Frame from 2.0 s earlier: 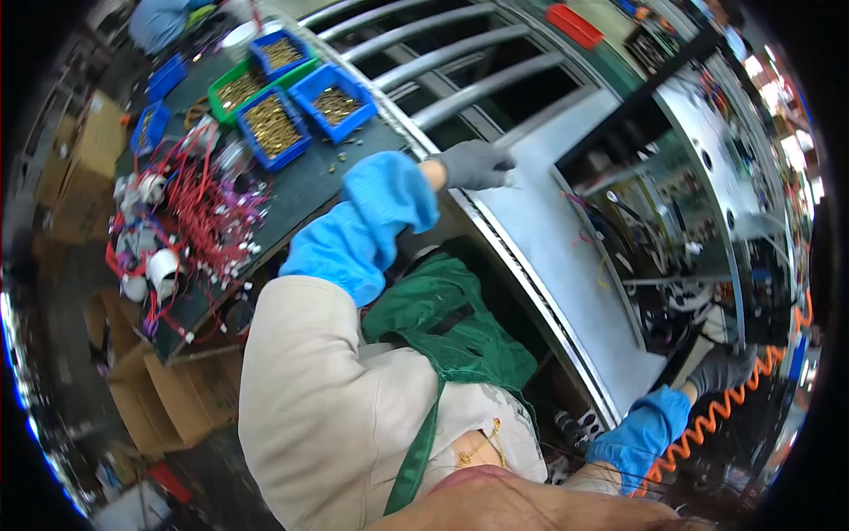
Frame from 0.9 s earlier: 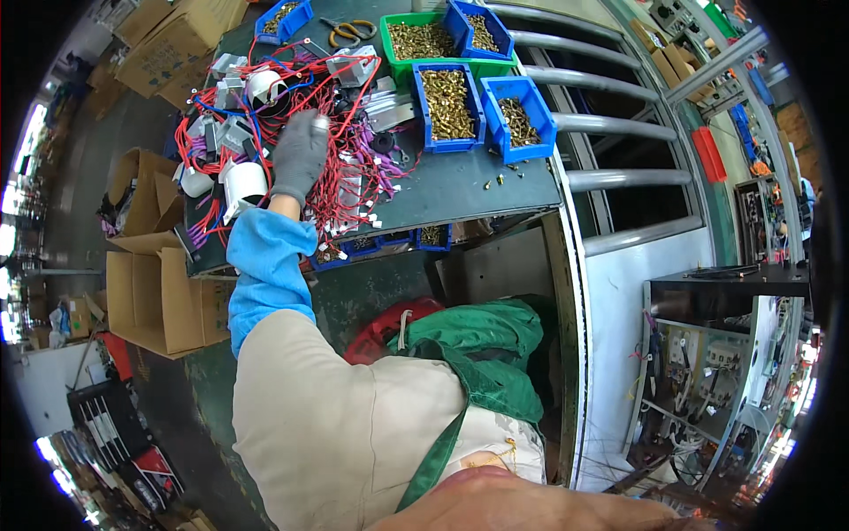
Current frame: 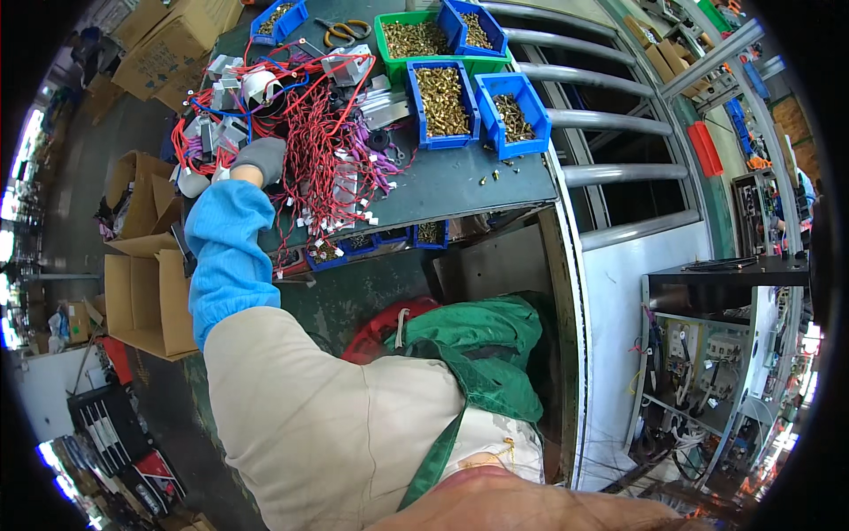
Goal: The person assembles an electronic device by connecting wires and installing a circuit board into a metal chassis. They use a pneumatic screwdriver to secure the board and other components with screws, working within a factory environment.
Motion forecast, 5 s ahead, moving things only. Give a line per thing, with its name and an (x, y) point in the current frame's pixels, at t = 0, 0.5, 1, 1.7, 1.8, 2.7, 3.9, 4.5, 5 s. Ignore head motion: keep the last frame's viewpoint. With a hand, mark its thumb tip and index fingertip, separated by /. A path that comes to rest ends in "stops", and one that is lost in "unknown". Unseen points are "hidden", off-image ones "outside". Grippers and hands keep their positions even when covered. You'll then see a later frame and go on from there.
red cable with purple terminal sleeve: hidden hidden (527, 53) (633, 434) (651, 410) (679, 428) (671, 497) (681, 447) (705, 514)
left hand: (278, 158)/(278, 154) (246, 111)/(248, 101) outside (666, 419)/(680, 429) (696, 435)/(705, 434) (720, 462)/(728, 453) (725, 460)/(723, 445) (677, 460)/(676, 463) (683, 457)/(674, 461)
right hand: (698, 485)/(704, 493) (689, 487)/(704, 492) (690, 481)/(700, 472) (653, 499)/(660, 496) (683, 489)/(688, 487) (697, 463)/(702, 459) (716, 473)/(723, 474) (711, 465)/(710, 466) (694, 468)/(696, 470)

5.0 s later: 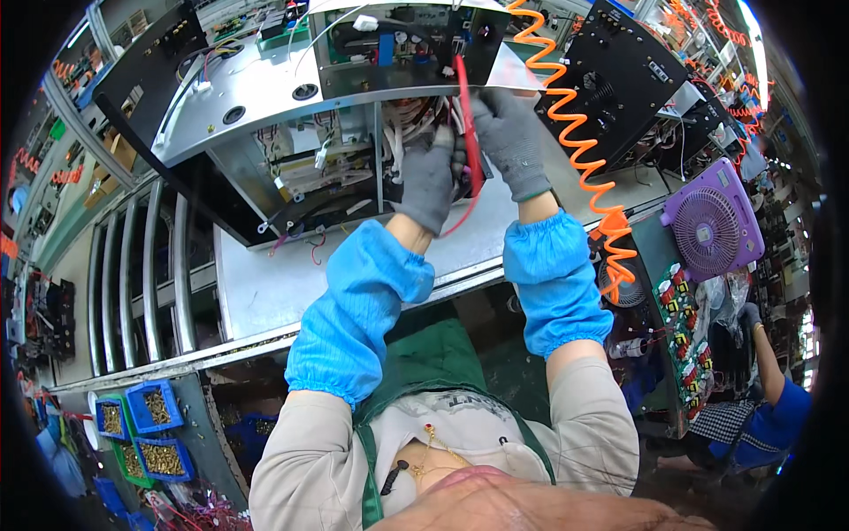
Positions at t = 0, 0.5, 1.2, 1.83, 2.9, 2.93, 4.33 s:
red chassis lead: hidden (385, 139) (447, 140) (455, 141) (412, 129) (411, 128) (400, 140)
left hand: (451, 131)/(459, 143) (365, 200)/(364, 172) (357, 189)/(359, 172) (360, 183)/(362, 164) (348, 203)/(343, 198) (347, 202)/(341, 197) (283, 215)/(293, 206)
right hand: (463, 108)/(472, 97) (366, 190)/(378, 184) (422, 171)/(417, 162) (405, 172)/(407, 160) (414, 151)/(420, 147) (413, 148)/(419, 144) (340, 192)/(337, 178)

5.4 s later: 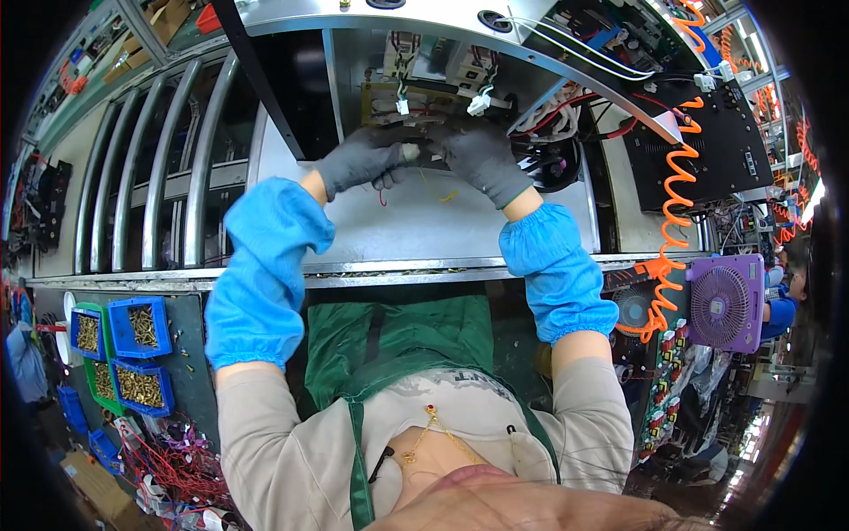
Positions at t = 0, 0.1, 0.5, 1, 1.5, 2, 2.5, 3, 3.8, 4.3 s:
left hand: (414, 154)/(412, 154) (410, 141)/(412, 148) (438, 150)/(429, 143) (381, 155)/(378, 141) (373, 145)/(374, 131) (375, 129)/(373, 126) (386, 136)/(384, 135) (357, 122)/(354, 108) (330, 182)/(329, 167) (367, 184)/(372, 170)
right hand: (438, 145)/(437, 137) (437, 145)/(436, 136) (432, 126)/(436, 116) (415, 125)/(411, 116) (411, 133)/(405, 124) (417, 126)/(410, 111) (411, 113)/(415, 101) (421, 156)/(430, 122) (657, 335)/(666, 328) (657, 327)/(665, 319)

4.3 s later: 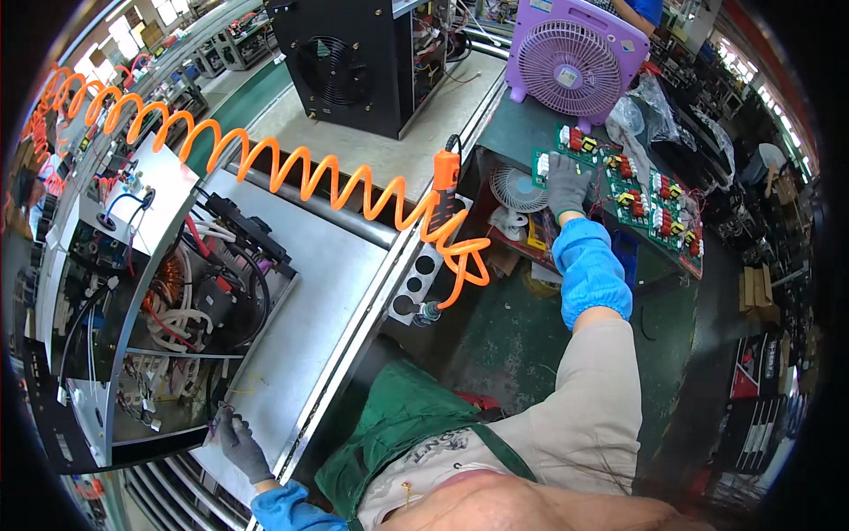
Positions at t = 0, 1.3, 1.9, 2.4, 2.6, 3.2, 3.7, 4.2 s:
green circuit board with red and yellow components: (562, 173) (296, 471) (210, 471) (162, 412) (165, 403) (167, 399) (164, 402) (156, 397)
left hand: (233, 423)/(227, 411) (272, 484)/(279, 430) (227, 472)/(208, 473) (173, 432)/(148, 417) (171, 421)/(149, 409) (166, 424)/(145, 402) (145, 417)/(142, 397) (149, 417)/(142, 405)
right hand: (554, 171)/(552, 154) (323, 467)/(276, 482) (202, 452)/(189, 439) (164, 375)/(150, 362) (166, 372)/(157, 355) (155, 378)/(145, 366) (149, 383)/(144, 370) (152, 386)/(150, 369)

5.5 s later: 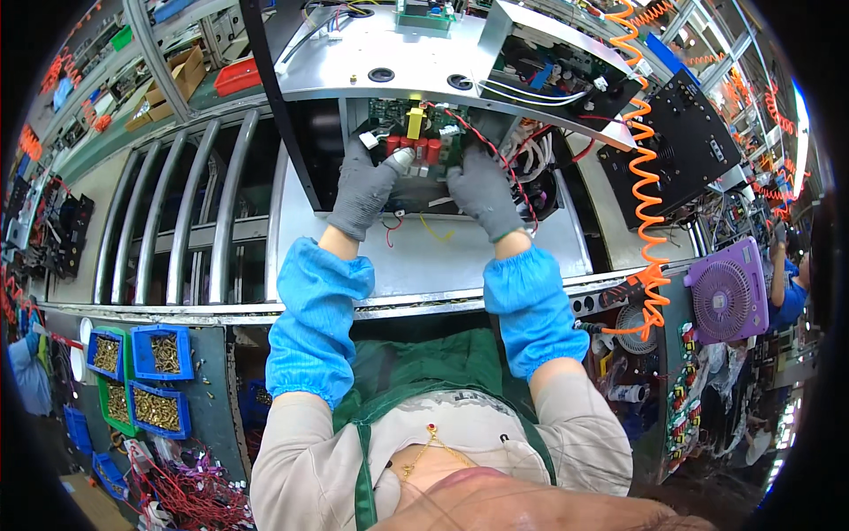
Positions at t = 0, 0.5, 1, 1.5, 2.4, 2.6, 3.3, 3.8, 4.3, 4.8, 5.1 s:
left hand: (409, 154)/(387, 137) (409, 157)/(389, 137) (402, 153)/(387, 135) (409, 153)/(384, 137) (431, 151)/(391, 121) (436, 140)/(405, 117) (412, 148)/(386, 137) (442, 188)/(442, 174) (466, 166)/(461, 163) (302, 296)/(299, 278) (185, 445)/(178, 451)
right hand: (456, 169)/(463, 160) (463, 182)/(467, 178) (458, 180)/(462, 178) (476, 199)/(468, 193) (454, 152)/(453, 143) (460, 146)/(464, 135) (500, 139)/(499, 130) (481, 167)/(475, 155) (485, 159)/(486, 149) (483, 159)/(479, 141) (488, 166)/(487, 139)

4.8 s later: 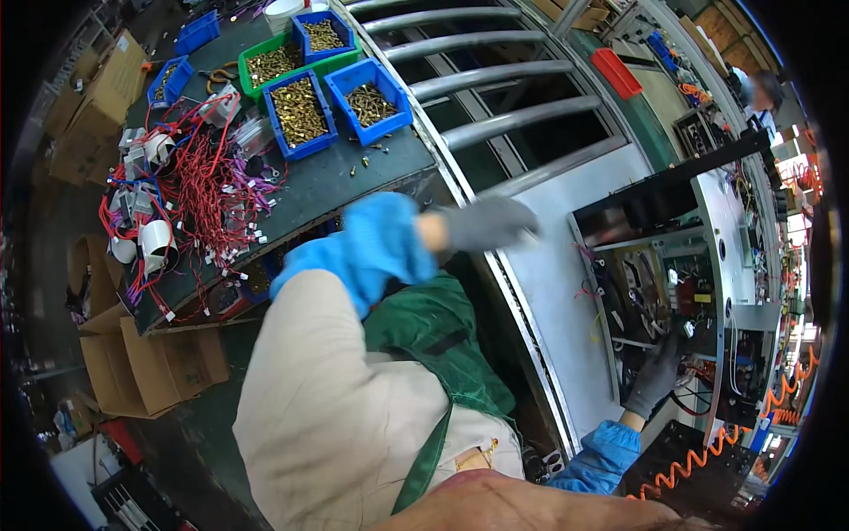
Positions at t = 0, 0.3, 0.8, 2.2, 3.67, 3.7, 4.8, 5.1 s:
thin red wire: hidden (248, 165) (129, 68) (622, 356) (655, 312) (656, 314) hidden hidden
left hand: (524, 245)/(535, 234) (271, 156)/(258, 150) (151, 92)/(134, 84) (646, 314)/(655, 309) (647, 289)/(651, 286) (648, 301)/(652, 298) (636, 278)/(634, 268) (550, 250)/(554, 240)
right hand: (663, 342)/(674, 332) (657, 347)/(676, 337) (652, 346)/(675, 332) (656, 350)/(658, 347) (660, 339)/(674, 333) (661, 339)/(675, 333) (642, 364)/(666, 353) (542, 462)/(554, 472)

